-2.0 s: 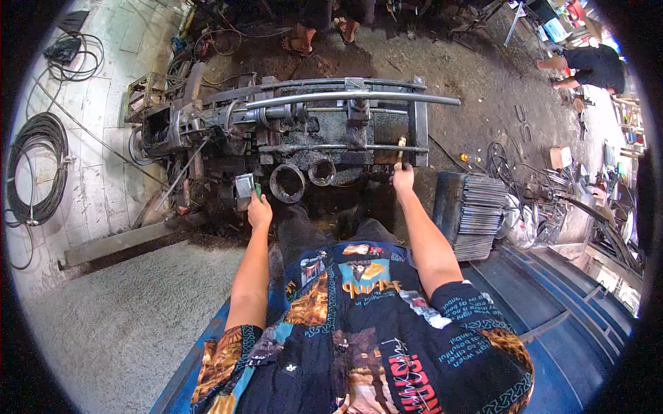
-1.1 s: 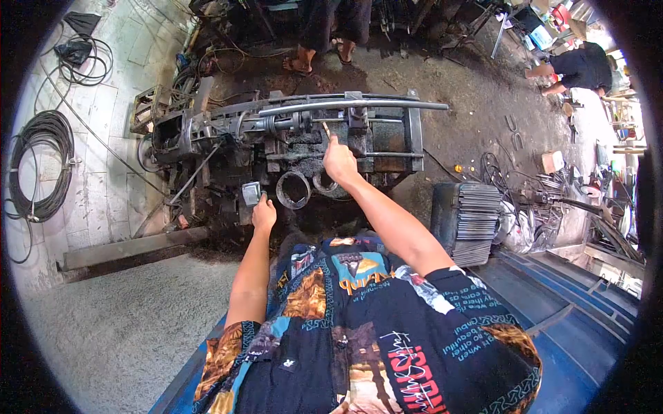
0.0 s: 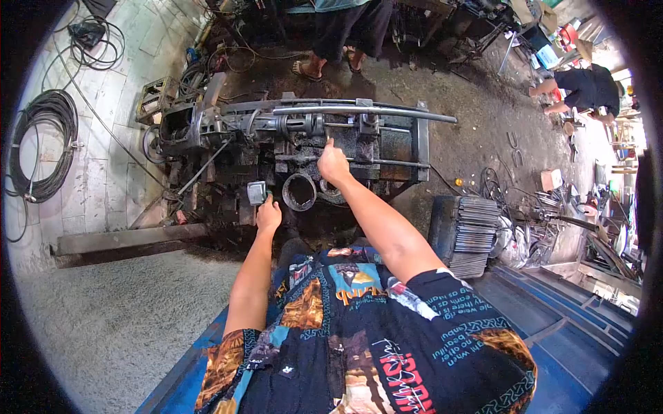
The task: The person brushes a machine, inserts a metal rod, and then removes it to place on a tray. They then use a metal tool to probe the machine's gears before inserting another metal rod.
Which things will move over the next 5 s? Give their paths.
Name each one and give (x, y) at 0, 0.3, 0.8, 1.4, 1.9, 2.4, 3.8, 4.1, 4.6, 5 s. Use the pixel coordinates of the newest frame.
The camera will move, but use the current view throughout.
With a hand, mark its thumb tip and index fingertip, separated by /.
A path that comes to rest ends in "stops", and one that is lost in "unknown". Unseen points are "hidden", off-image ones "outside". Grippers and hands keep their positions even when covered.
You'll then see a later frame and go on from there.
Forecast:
wooden-handled paintbrush: (329, 140) (332, 157) (334, 147) (329, 153) (329, 140) (329, 144) (330, 132) (327, 137) (328, 134) (330, 156)
right hand: (328, 152)/(334, 142) (334, 172)/(337, 163) (336, 165)/(341, 151) (332, 170)/(337, 155) (331, 159)/(336, 144) (329, 159)/(335, 143) (329, 151)/(337, 136) (328, 154)/(334, 137) (328, 150)/(334, 137) (335, 168)/(337, 156)

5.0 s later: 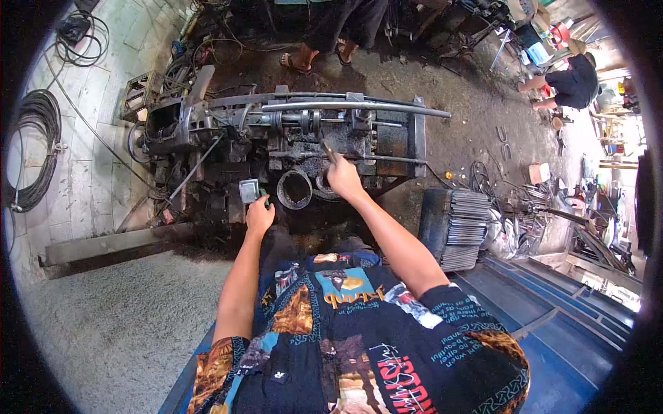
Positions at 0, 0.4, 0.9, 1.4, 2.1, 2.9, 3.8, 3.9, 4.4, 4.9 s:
wooden-handled paintbrush: (329, 153) (390, 191) (399, 162) (398, 152) stops
left hand: (272, 205)/(267, 196) (274, 202)/(269, 195) (274, 205)/(268, 197) (272, 205)/(268, 198) (271, 202)/(265, 194) (271, 202)/(265, 194) (270, 201)/(264, 194) (270, 201)/(264, 195) (268, 203)/(263, 200) (276, 214)/(271, 214)
right hand: (335, 166)/(336, 153) (397, 198)/(392, 200) (399, 170)/(396, 170) (369, 169)/(370, 169) (342, 90)/(356, 93) (340, 94)/(354, 93) stops

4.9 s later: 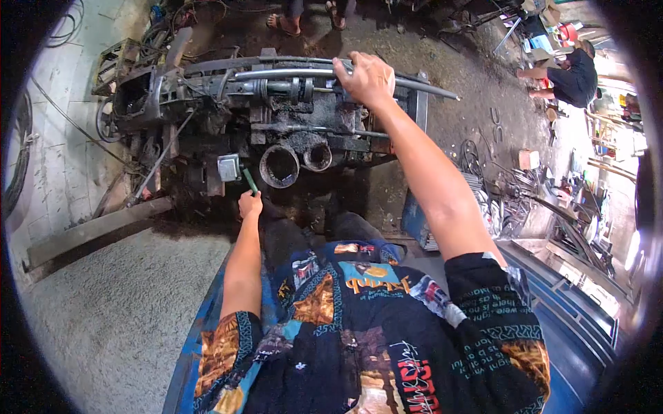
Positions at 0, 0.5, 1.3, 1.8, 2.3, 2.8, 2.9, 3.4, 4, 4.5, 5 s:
thin metal rod tool: (164, 154) (164, 154) (164, 154) (164, 154) (164, 154) (164, 154) (181, 171) (132, 175) (119, 176) (111, 154) (119, 140)
dark rag: hidden hidden hidden hidden hidden hidden hidden (118, 157) (124, 150) (96, 111) (101, 108)
left hand: (259, 192)/(253, 191) (260, 192)/(253, 191) (280, 150)/(271, 131) (239, 144)/(238, 119) (200, 88)/(199, 55) (133, 93)/(132, 71) (126, 103)/(123, 81) (115, 154)/(115, 146) (123, 162)/(118, 146) (99, 113)/(91, 107) (104, 109)/(100, 116)
right hand: (336, 61)/(353, 61) (347, 63)/(357, 46) (338, 137)/(342, 126) (272, 132)/(283, 118) (243, 107)/(253, 92) (174, 124)/(196, 125) (172, 133)/(196, 141) (149, 142)/(150, 158) (130, 161)/(136, 167) (118, 140)/(128, 142) (125, 122)/(136, 129)

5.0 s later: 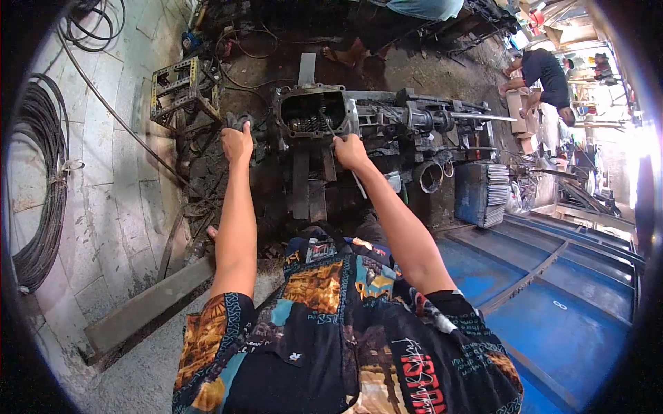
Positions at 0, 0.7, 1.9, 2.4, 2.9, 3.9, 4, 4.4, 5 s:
thin metal rod tool: (345, 155) (381, 112) (376, 107) (376, 107) (377, 124) (439, 166) (436, 162) (433, 156) (420, 155)
dark rag: (237, 123) (239, 121) (238, 117) (238, 123) (238, 122) (297, 176) (300, 175) (305, 163) (311, 166)
left hand: (246, 124)/(228, 134) (248, 122)/(232, 129) (249, 120)/(234, 127) (247, 125)/(229, 129) (250, 125)/(228, 127) (305, 181)/(285, 177) (305, 178)/(285, 174) (314, 168)/(295, 161) (317, 175)/(294, 161)
right hand: (334, 138)/(340, 146) (380, 112)/(385, 112) (376, 105)/(376, 105) (376, 111)/(378, 110) (370, 121)/(375, 125) (429, 157)/(430, 160) (427, 156)/(428, 159) (421, 146)/(421, 150) (412, 154)/(411, 153)

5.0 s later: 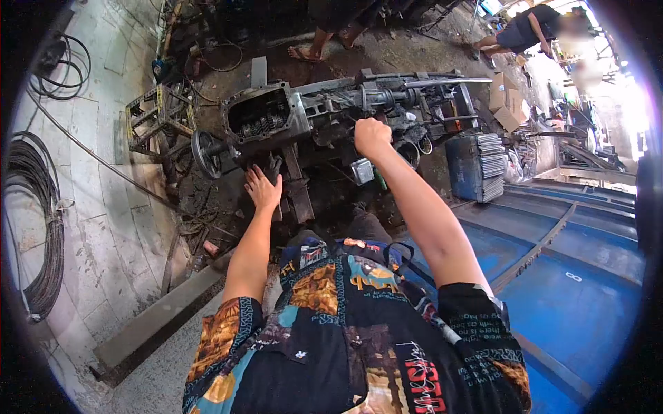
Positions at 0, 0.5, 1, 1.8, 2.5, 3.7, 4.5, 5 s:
thin metal rod tool: (371, 135) (366, 140) (374, 153) (361, 151) stops
green lever handle: (381, 180) (381, 180) (381, 180) (381, 180) (370, 181) (385, 166) (379, 167) (384, 169)
left hand: (279, 176)/(254, 165) (283, 189)/(260, 173) (280, 187)/(260, 172) (376, 186)/(363, 177) (377, 180)/(367, 182) (391, 165)/(394, 171) (388, 168)/(382, 176) (391, 170)/(380, 170)
right hand: (363, 135)/(364, 134) (358, 144)/(358, 142) (360, 146)/(362, 148) (455, 79)/(454, 71) (452, 85)/(447, 79) (454, 85)/(452, 76) stops

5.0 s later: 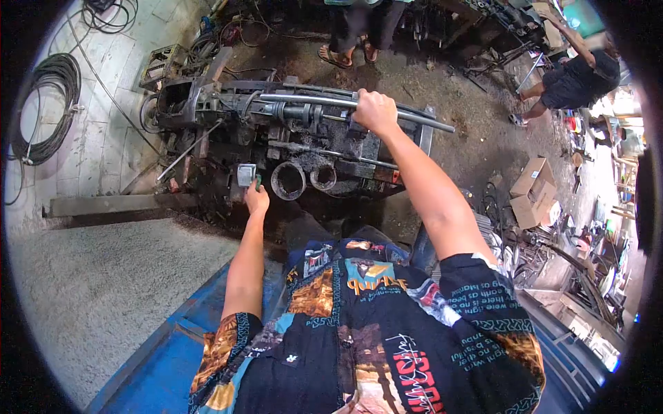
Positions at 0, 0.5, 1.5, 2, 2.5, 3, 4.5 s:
right hand: (362, 109)/(366, 102) (363, 110)/(367, 102) (364, 111)/(368, 102) (366, 112)/(371, 102) (368, 113)/(372, 103) (368, 113)/(371, 101) (374, 115)/(379, 104)

